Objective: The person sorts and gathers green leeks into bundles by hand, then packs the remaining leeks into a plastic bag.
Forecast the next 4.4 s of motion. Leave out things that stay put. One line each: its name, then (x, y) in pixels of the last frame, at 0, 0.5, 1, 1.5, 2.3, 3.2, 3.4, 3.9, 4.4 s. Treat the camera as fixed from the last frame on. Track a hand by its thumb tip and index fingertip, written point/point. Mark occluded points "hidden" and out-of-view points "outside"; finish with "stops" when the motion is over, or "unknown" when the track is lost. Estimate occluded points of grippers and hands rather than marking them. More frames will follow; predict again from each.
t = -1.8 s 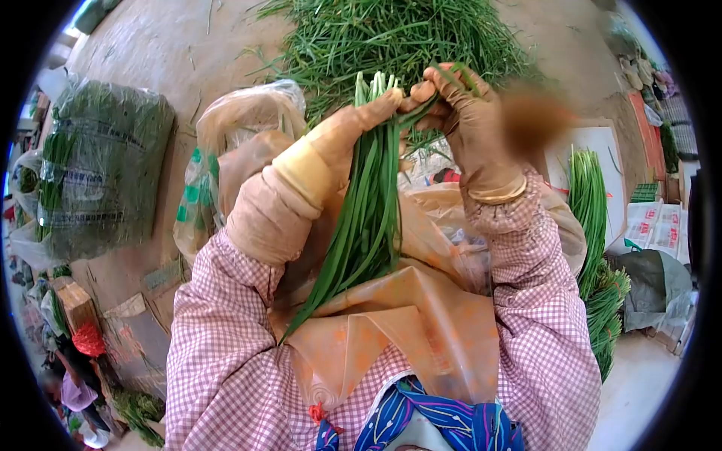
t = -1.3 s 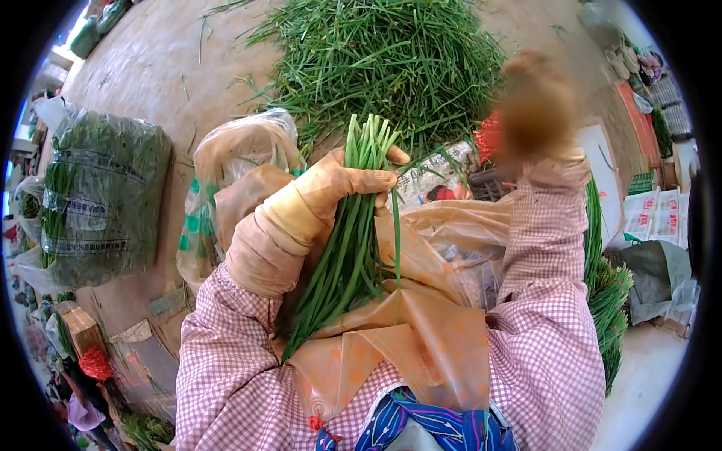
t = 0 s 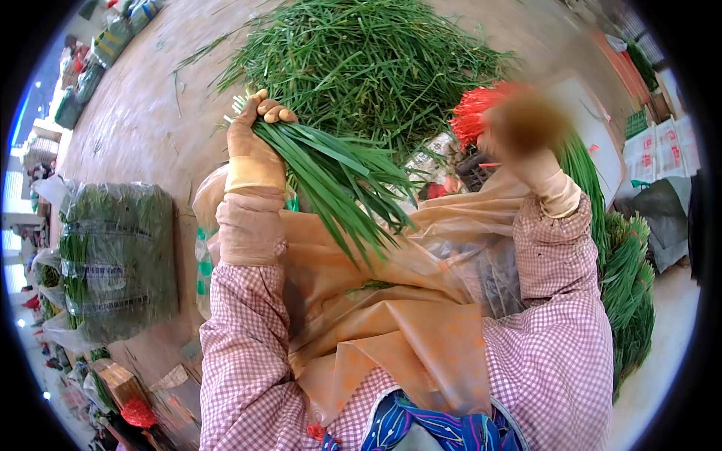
bunch of trimmed green leeks: (322, 169) (422, 162) (629, 166) (575, 162) (575, 162) hidden hidden hidden hidden
translucent plastic bag with green patches: (210, 225) (210, 225) (210, 225) (210, 225) (210, 225) (255, 239) (238, 230) (245, 221) (245, 221)
left hand: (253, 94)/(261, 93) (400, 85)/(410, 87) (507, 127)/(504, 126) (528, 166)/(523, 159) (428, 148)/(421, 128) (189, 266)/(187, 267) (160, 257)/(152, 255) (280, 341)/(281, 357) (280, 312)/(270, 312)
right hand: (472, 143)/(473, 123) (418, 190)/(443, 114) (617, 181)/(628, 152) (595, 170)/(608, 155) (534, 175)/(522, 151) (328, 233)/(331, 231) (338, 226)/(341, 224) (339, 217)/(341, 216) (353, 220)/(354, 220)

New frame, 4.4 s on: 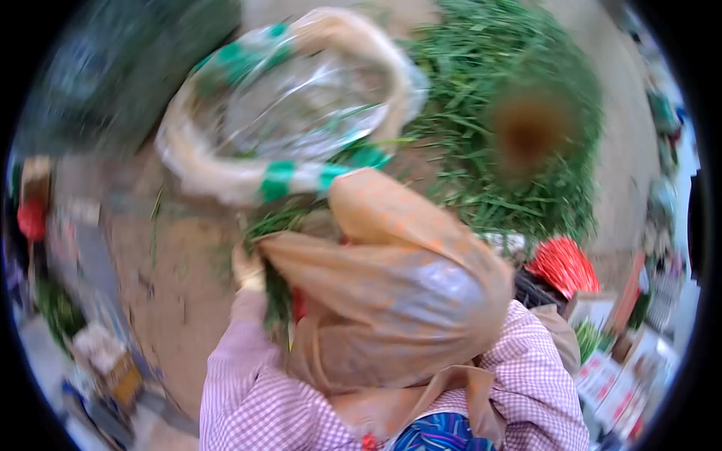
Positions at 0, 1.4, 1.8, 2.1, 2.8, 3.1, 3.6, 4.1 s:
translucent plastic bag with green patches: (291, 107) (329, 77) (364, 63) (331, 93) (346, 71) (399, 23) (390, 22) (390, 25)
handful of loose leek leaves: hidden (572, 119) (615, 124) (387, 58) (348, 63) (389, 13) (382, 9) (377, 14)
left hand: (256, 247)/(243, 236) (401, 97)/(403, 70) (452, 97)/(441, 63) (263, 58)/(248, 55) (261, 41)/(253, 35) (294, 4)/(291, 1) (312, 20)/(310, 20) (298, 17)/(316, 23)
right hand: (428, 253)/(424, 248) (578, 124)/(578, 126) (609, 123)/(597, 111) (407, 45)/(409, 49) (444, 51)/(446, 51) (529, 15)/(533, 19) (474, 39)/(469, 19) (404, 47)/(398, 38)

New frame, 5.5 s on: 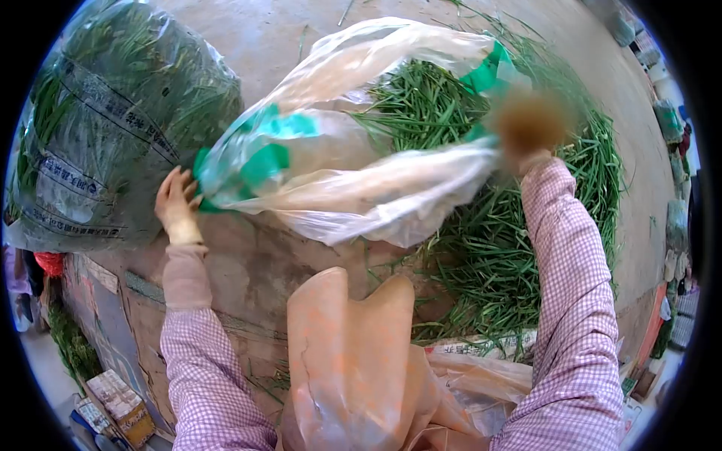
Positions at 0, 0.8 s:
translucent plastic bag with green patches: (355, 141) (437, 99)
handful of loose leek leaves: (426, 107) (464, 86)
left hand: (177, 172)/(181, 166) (355, 157)/(353, 154)
right hand: (504, 124)/(515, 85) (578, 103)/(585, 104)

